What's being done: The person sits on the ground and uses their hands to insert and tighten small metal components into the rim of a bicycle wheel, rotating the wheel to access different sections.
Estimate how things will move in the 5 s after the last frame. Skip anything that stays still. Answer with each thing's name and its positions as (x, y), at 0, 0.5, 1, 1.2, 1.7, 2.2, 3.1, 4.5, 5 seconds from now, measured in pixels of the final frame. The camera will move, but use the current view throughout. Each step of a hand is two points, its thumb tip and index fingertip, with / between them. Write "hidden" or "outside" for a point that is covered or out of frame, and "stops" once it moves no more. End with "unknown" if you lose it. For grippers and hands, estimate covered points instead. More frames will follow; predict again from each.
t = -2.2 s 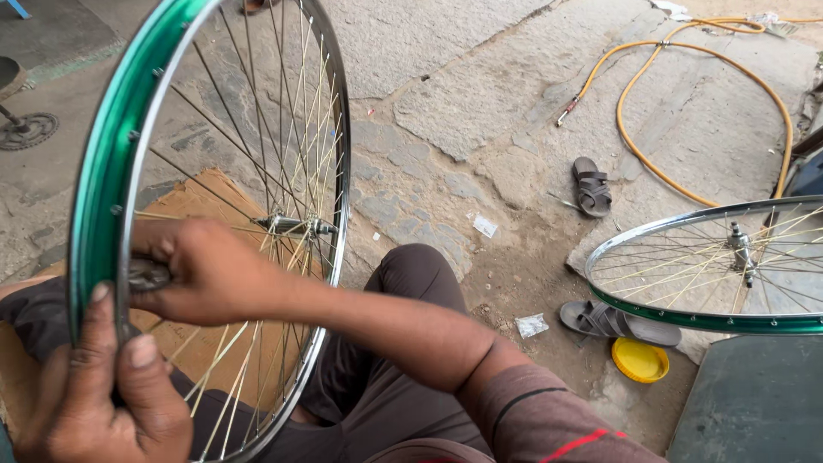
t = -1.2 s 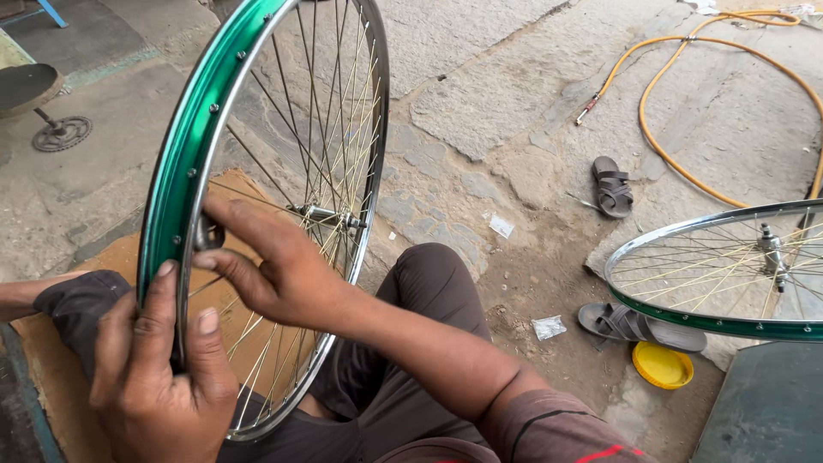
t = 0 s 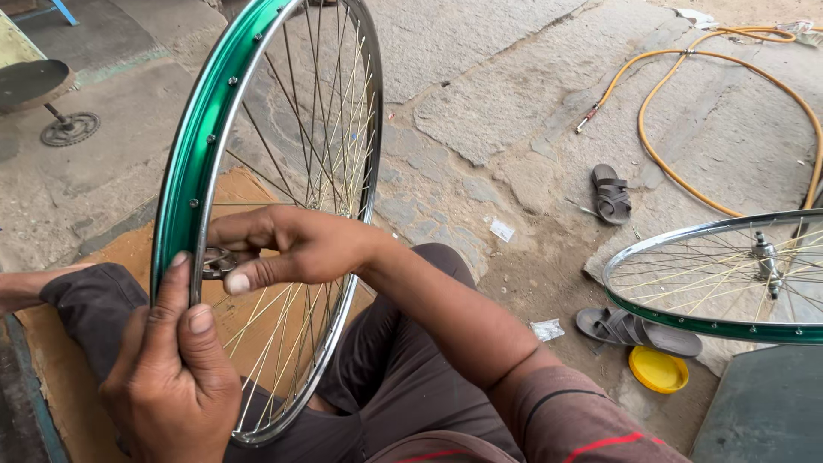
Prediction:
green-rimmed bicycle wheel: (283, 193) (287, 190) (286, 187) (297, 205) (316, 193) (294, 198) (274, 184) (294, 204) (302, 204)
round metal spoke wrench: (217, 264) (224, 266) (259, 258) (239, 260) (232, 262) (225, 263) (196, 250) (211, 280) (241, 289)
left hand: (204, 301)/(184, 262) (199, 302)/(179, 259) (232, 310)/(191, 255) (235, 311)/(199, 261) (244, 299)/(218, 252) (223, 293)/(191, 251) (204, 281)/(170, 252) (213, 309)/(182, 273) (219, 324)/(196, 285)
right hand: (231, 294)/(203, 257) (228, 282)/(200, 258) (243, 274)/(251, 215) (240, 267)/(219, 244) (253, 240)/(228, 258) (206, 279)/(190, 249) (203, 278)/(168, 250) (225, 277)/(213, 293) (203, 307)/(205, 268)

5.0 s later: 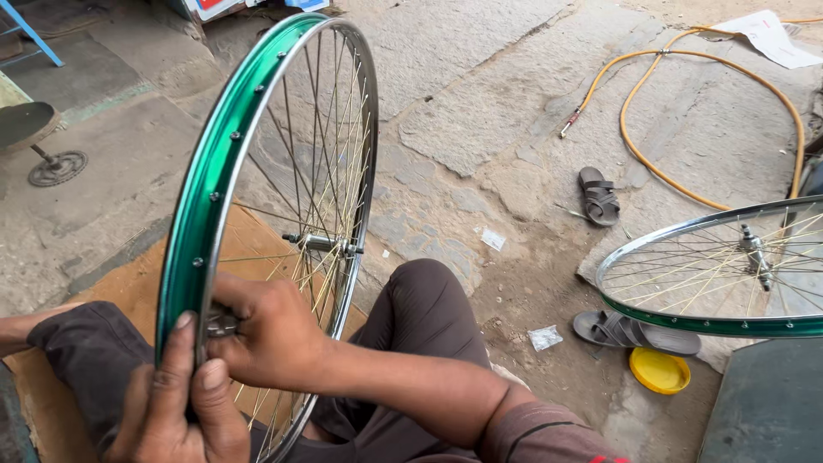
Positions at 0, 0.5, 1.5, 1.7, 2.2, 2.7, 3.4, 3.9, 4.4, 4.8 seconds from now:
green-rimmed bicycle wheel: (280, 231) (265, 252) (261, 228) (248, 221) (247, 234) (256, 225) (264, 229) (274, 226) (274, 220) (269, 235)
round metal spoke wrench: (220, 322) (177, 343) (193, 297) (190, 241) (164, 284) (169, 292) (190, 293) (211, 289) (206, 267) (212, 232)
left hand: (196, 359)/(172, 320) (168, 374)/(146, 329) (200, 373)/(156, 343) (174, 367)/(127, 335) (165, 330)/(132, 300) (165, 338)/(142, 304) (182, 344)/(160, 312) (192, 342)/(167, 303) (194, 352)/(158, 313) (206, 359)/(162, 313)
right hand: (180, 343)/(182, 301) (190, 331)/(171, 308) (200, 308)/(201, 288) (197, 286)/(192, 263) (174, 289)/(153, 277) (182, 304)/(146, 283) (196, 310)/(203, 270) (181, 310)/(171, 280) (192, 276)/(203, 255) (214, 242)/(205, 216)

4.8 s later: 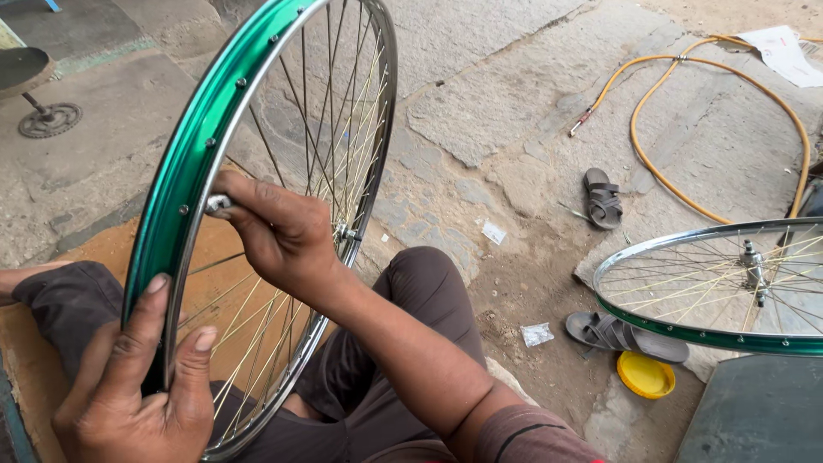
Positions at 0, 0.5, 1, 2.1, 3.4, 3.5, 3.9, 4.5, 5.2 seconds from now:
round metal spoke wrench: (219, 205) (225, 270) (184, 286) (205, 287) (206, 209) (208, 203) (184, 261) (176, 256) (182, 284)
left hand: (205, 336)/(162, 285) (185, 333)/(154, 285) (159, 335)/(146, 292) (171, 340)/(152, 302) (207, 323)/(152, 269) (206, 322)/(152, 270) (186, 321)/(150, 273) (177, 319)/(144, 274) (162, 335)/(135, 292)
right hand: (221, 215)/(212, 187) (233, 272)/(222, 249) (207, 294)/(180, 269) (165, 318)/(165, 259) (204, 240)/(205, 186) (206, 242)/(210, 189) (196, 261)/(176, 254) (152, 303)/(135, 255) (185, 299)/(144, 267)

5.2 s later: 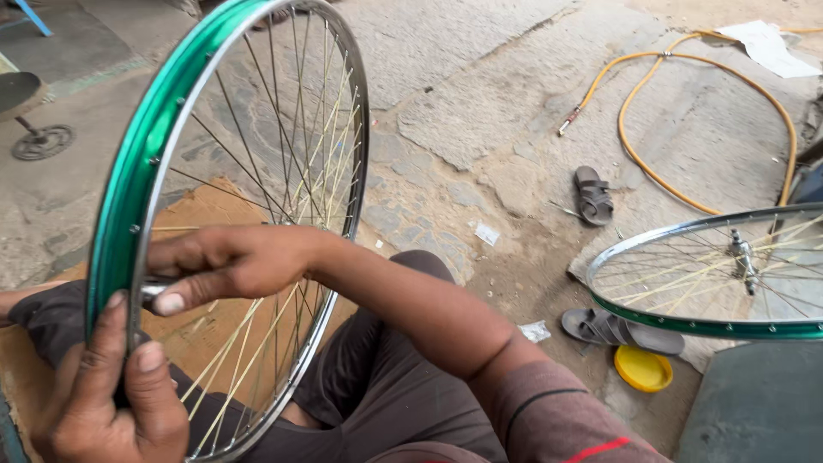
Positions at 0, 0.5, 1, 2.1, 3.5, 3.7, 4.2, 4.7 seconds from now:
green-rimmed bicycle wheel: (247, 219) (238, 223) (233, 201) (229, 210) (232, 216) (236, 218) (227, 228) (224, 237)
round metal spoke wrench: (156, 291) (139, 291) (156, 221) (161, 295) (166, 296) (165, 292) (151, 299) (155, 335)
left hand: (138, 341)/(111, 300) (134, 359)/(104, 316) (171, 360)/(106, 326) (155, 361)/(122, 323) (161, 352)/(122, 311) (164, 353)/(128, 314) (151, 356)/(114, 315) (145, 389)/(113, 348)
right hand: (157, 305)/(119, 275) (149, 337)/(114, 294) (173, 251)/(169, 240) (153, 335)/(146, 286) (173, 312)/(156, 270) (165, 323)/(148, 273) (150, 341)/(135, 311) (164, 346)/(133, 328)

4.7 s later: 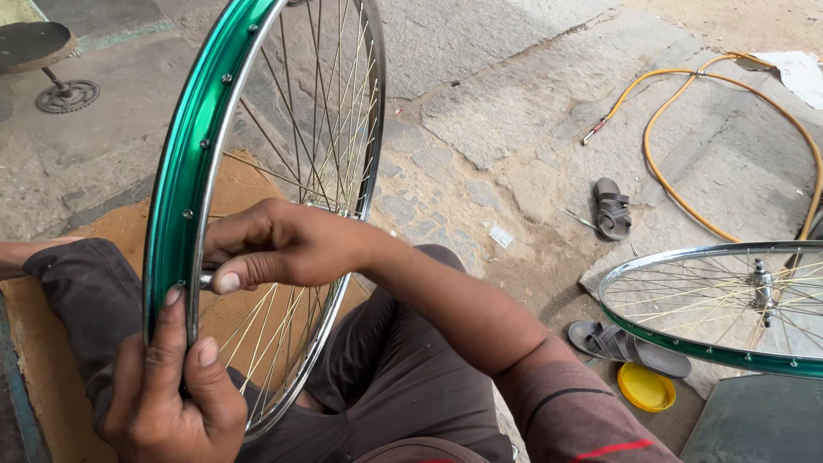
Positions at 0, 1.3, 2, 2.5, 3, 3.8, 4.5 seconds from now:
green-rimmed bicycle wheel: (280, 193) (286, 177) (292, 177) (302, 181) (301, 180) (295, 179) (298, 186)
round metal spoke wrench: (207, 279) (200, 223) (224, 215) (237, 224) (237, 225) (266, 226) (220, 253)
left hand: (197, 328)/(171, 285) (198, 282)/(170, 229) (221, 267)/(191, 220) (230, 282)/(205, 232) (224, 282)/(201, 232) (223, 302)/(189, 258) (205, 308)/(185, 261)
right hand: (216, 289)/(186, 270) (218, 214)/(186, 193) (193, 243)/(201, 212) (237, 259)/(210, 223) (234, 257)/(209, 234) (266, 250)/(262, 226) (229, 270)/(203, 255)

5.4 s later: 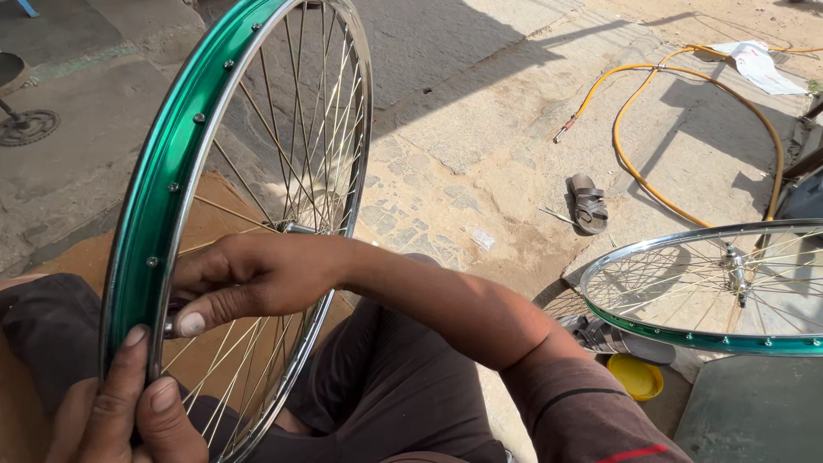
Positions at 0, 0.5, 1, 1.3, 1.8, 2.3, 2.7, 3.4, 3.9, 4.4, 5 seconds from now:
green-rimmed bicycle wheel: (257, 219) (224, 189) (242, 201) (237, 201) (253, 207) (245, 202) (245, 191) (234, 213) (219, 217) stops
round metal spoke wrench: (172, 322) (205, 262) (154, 285) (155, 290) (156, 297) (181, 271) (156, 283) (147, 304) (153, 289) (115, 293) (88, 312)
left hand: (156, 373)/(132, 326) (159, 346)/(105, 301) (151, 344)/(115, 297) (142, 343)/(110, 297) (149, 349)/(124, 299) (170, 328)/(142, 283) (142, 330)/(112, 286) (133, 355)/(114, 302) (107, 338)/(95, 291) (76, 348)/(65, 302) (51, 362)/(34, 310)
right hand: (187, 309)/(149, 291) (189, 291)/(199, 226) (182, 283)/(153, 284) (147, 289)/(120, 290) (171, 314)/(143, 297) (140, 322)/(157, 281) (165, 313)/(136, 274) (162, 320)/(136, 288) (116, 297)/(103, 280) (77, 330)/(86, 284) (88, 311)/(72, 274)

